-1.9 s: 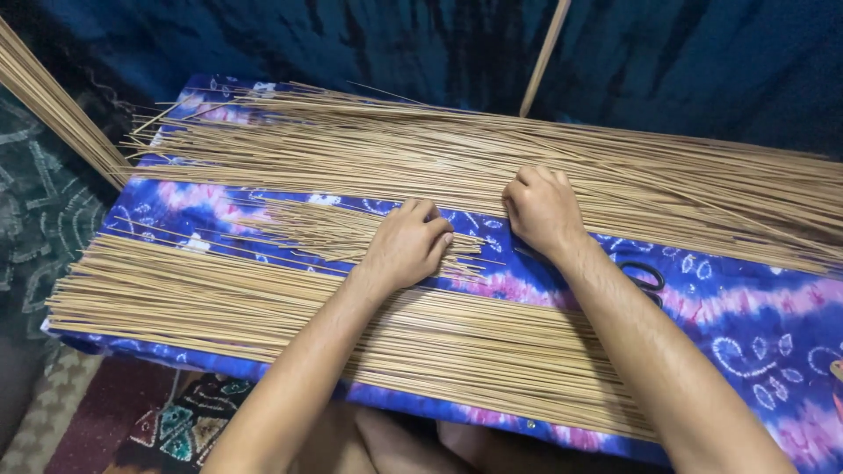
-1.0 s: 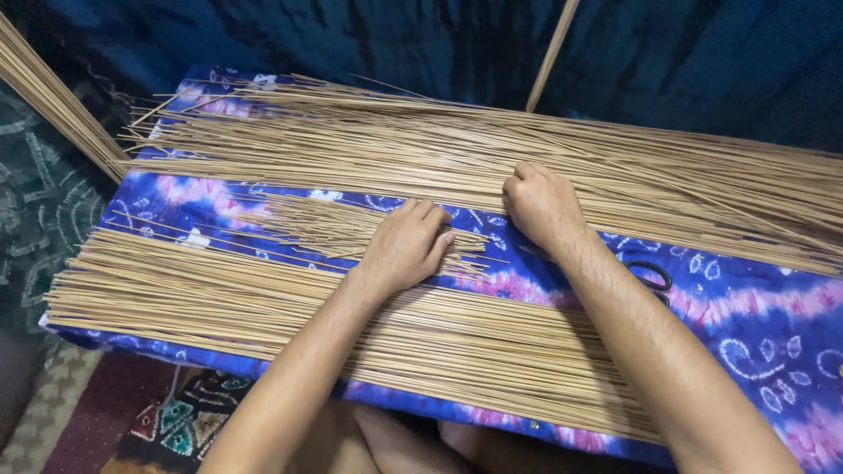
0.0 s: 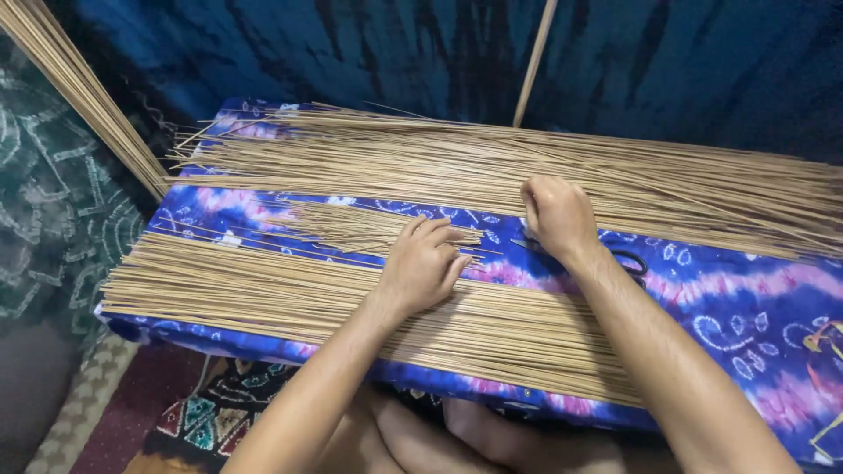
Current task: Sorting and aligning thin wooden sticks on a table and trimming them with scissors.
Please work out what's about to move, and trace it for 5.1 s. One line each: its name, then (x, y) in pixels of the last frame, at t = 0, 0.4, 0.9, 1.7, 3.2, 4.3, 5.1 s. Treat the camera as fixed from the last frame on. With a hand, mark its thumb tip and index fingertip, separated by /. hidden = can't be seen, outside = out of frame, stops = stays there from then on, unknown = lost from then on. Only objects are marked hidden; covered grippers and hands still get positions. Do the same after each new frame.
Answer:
long thin wooden stick: (507, 213) (516, 281) (525, 301) (437, 319) (362, 301) (369, 290) (366, 302)
left hand: (465, 260)/(454, 259) (468, 293)/(481, 284) (440, 309)/(451, 313) (509, 333)/(520, 332) (492, 336)/(495, 325) (489, 319)/(489, 312) (487, 332)/(507, 327)
right hand: (527, 196)/(527, 196) (532, 283)/(526, 279) (593, 309)/(593, 305) (561, 341)/(562, 337) (650, 350)/(648, 342) (656, 349)/(653, 343) (665, 342)/(663, 327)

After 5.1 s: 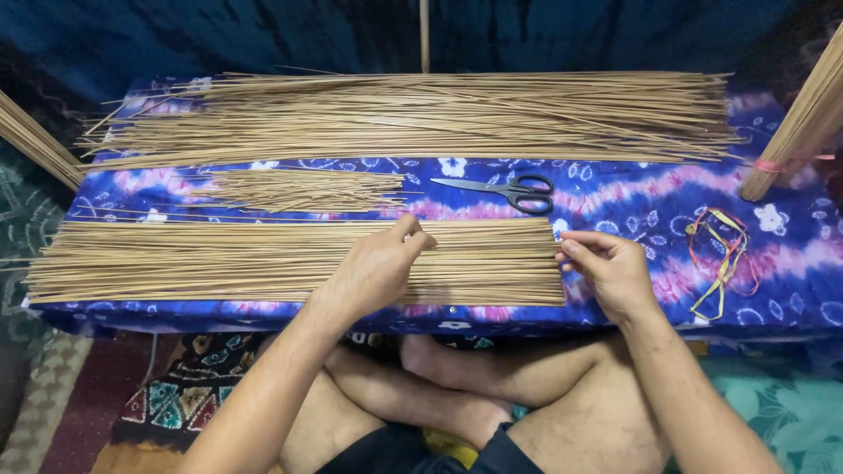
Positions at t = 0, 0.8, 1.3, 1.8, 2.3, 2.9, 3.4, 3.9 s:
long thin wooden stick: (292, 250) (312, 260) (316, 262) (322, 266) (414, 262) (531, 285) (584, 287) (572, 303)
left hand: (407, 260)/(423, 251) (429, 255)/(435, 258) (438, 259)/(443, 262) (453, 262)/(447, 267) (442, 259)/(438, 266) (430, 262)/(432, 241) (392, 256)/(387, 230) (404, 258)/(402, 230)
right hand: (566, 246)/(564, 234) (578, 249)/(590, 229) (571, 245)/(606, 212) (492, 266)/(487, 265) (473, 273)/(473, 272) (467, 285)/(465, 275) (510, 273)/(500, 270) (508, 287)/(492, 274)

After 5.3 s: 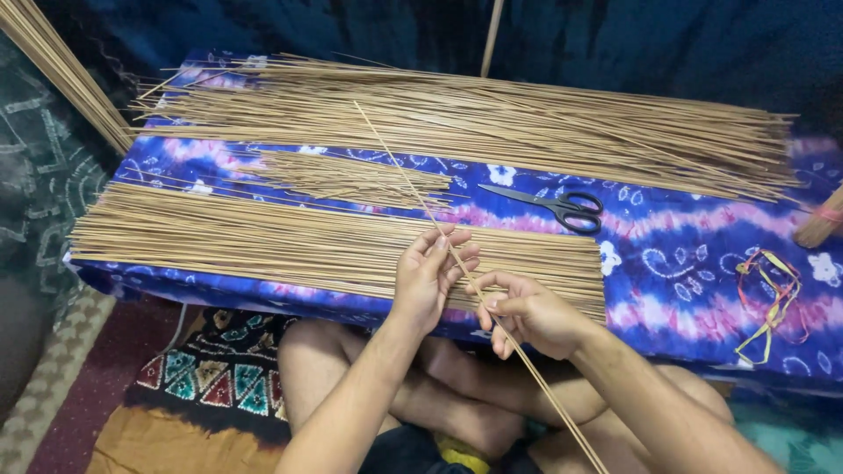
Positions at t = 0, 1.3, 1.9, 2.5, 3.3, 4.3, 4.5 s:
long thin wooden stick: (494, 316) (492, 319) (479, 306) (458, 305) stops
black-handled scissors: (553, 205) (553, 205) (553, 205) (558, 204) (503, 239) (486, 240) (484, 240)
left hand: (441, 238)/(449, 227) (444, 231)/(449, 222) (441, 230)/(439, 220) (432, 248)/(431, 240) (437, 249)/(439, 241) stops
right hand: (492, 304)/(474, 288) (488, 302)/(470, 285) (495, 287)/(480, 266) (583, 221)/(591, 207) (498, 270)/(543, 256) (482, 269)/(530, 253) (482, 269)/(528, 252)

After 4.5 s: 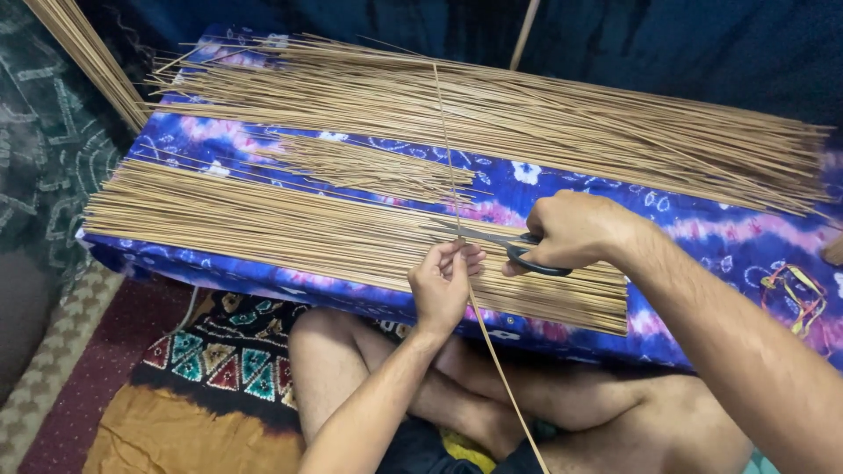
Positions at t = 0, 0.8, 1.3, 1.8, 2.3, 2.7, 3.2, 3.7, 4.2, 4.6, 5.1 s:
long thin wooden stick: (476, 309) (477, 311) (477, 314) (479, 316) (506, 384) (505, 380) (526, 381) (592, 307) (611, 306) (605, 293) (529, 280)
black-handled scissors: (511, 244) (513, 240) (514, 235) (514, 232) (515, 236) (559, 199) stops
left hand: (462, 253)/(465, 243) (461, 253)/(464, 245) (463, 254)/(465, 243) (462, 252)/(462, 245) (464, 252)/(463, 245) (463, 251)/(462, 242) (459, 232)/(459, 224) (356, 178)/(350, 174) (510, 258)/(518, 248) (479, 265)/(478, 267) (523, 278)/(521, 277)
right hand: (507, 274)/(554, 259) (516, 271)/(553, 254) (520, 260)/(555, 245) (519, 249)/(548, 239) (522, 244)/(545, 236) (564, 205)/(587, 205) (528, 232)/(534, 224) (531, 278)/(535, 301) (537, 273)/(529, 277) (564, 286)/(552, 284) (538, 285)/(531, 279)

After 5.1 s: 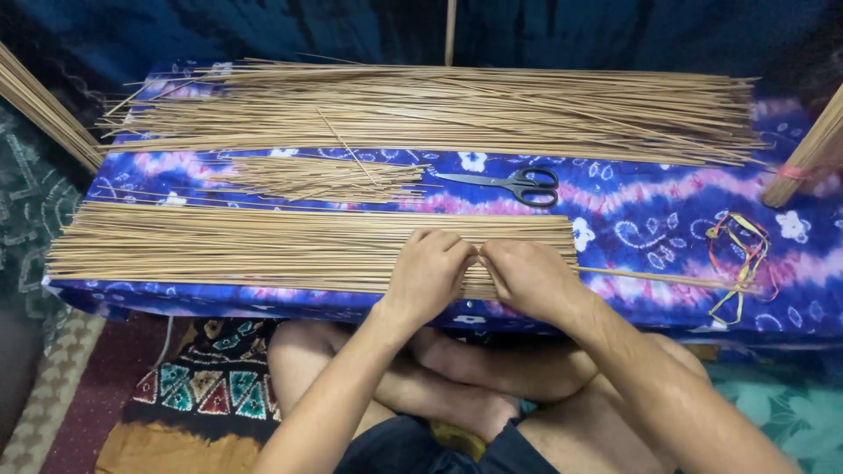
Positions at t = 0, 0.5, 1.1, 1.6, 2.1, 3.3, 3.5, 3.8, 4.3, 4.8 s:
long thin wooden stick: (481, 259) (397, 246) (303, 236) (314, 235) (314, 234) (315, 234) (315, 234) hidden hidden hidden
left hand: (472, 259)/(470, 258) (429, 248)/(430, 245) (425, 236)/(423, 238) (439, 237)/(436, 237) (436, 239)/(433, 239) (431, 247)/(431, 238) (430, 246)/(432, 239) (429, 247)/(426, 226) (433, 262)/(417, 220) (434, 261)/(419, 223)
right hand: (491, 263)/(486, 259) (526, 253)/(527, 255) (569, 248)/(561, 249) (594, 249)/(585, 243) (590, 250)/(588, 238) (582, 252)/(579, 242) (584, 252)/(582, 241) (589, 251)/(595, 231) (546, 288)/(586, 231) (549, 270)/(588, 216)

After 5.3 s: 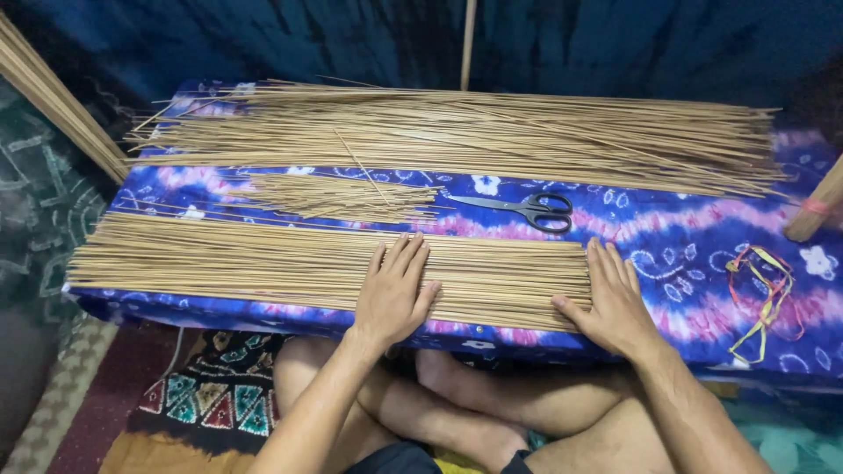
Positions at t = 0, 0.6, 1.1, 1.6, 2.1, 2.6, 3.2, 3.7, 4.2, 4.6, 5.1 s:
left hand: (441, 284)/(427, 245) (325, 230)/(310, 204) (332, 236)/(322, 211) (333, 232)/(326, 216) (336, 233)/(331, 225) (344, 236)/(338, 221) (346, 238)/(340, 223) (340, 241)/(336, 226) (413, 252)/(408, 220) (470, 267)/(455, 224) (469, 265)/(456, 224)
right hand: (553, 301)/(590, 246) (456, 213)/(457, 203) (373, 174)/(387, 175) (369, 185)/(374, 185) (358, 216)/(359, 174) (354, 217)/(352, 174) (353, 215)/(350, 176) (460, 216)/(452, 189) (649, 237)/(607, 217) (620, 237)/(598, 212) (612, 240)/(594, 210)

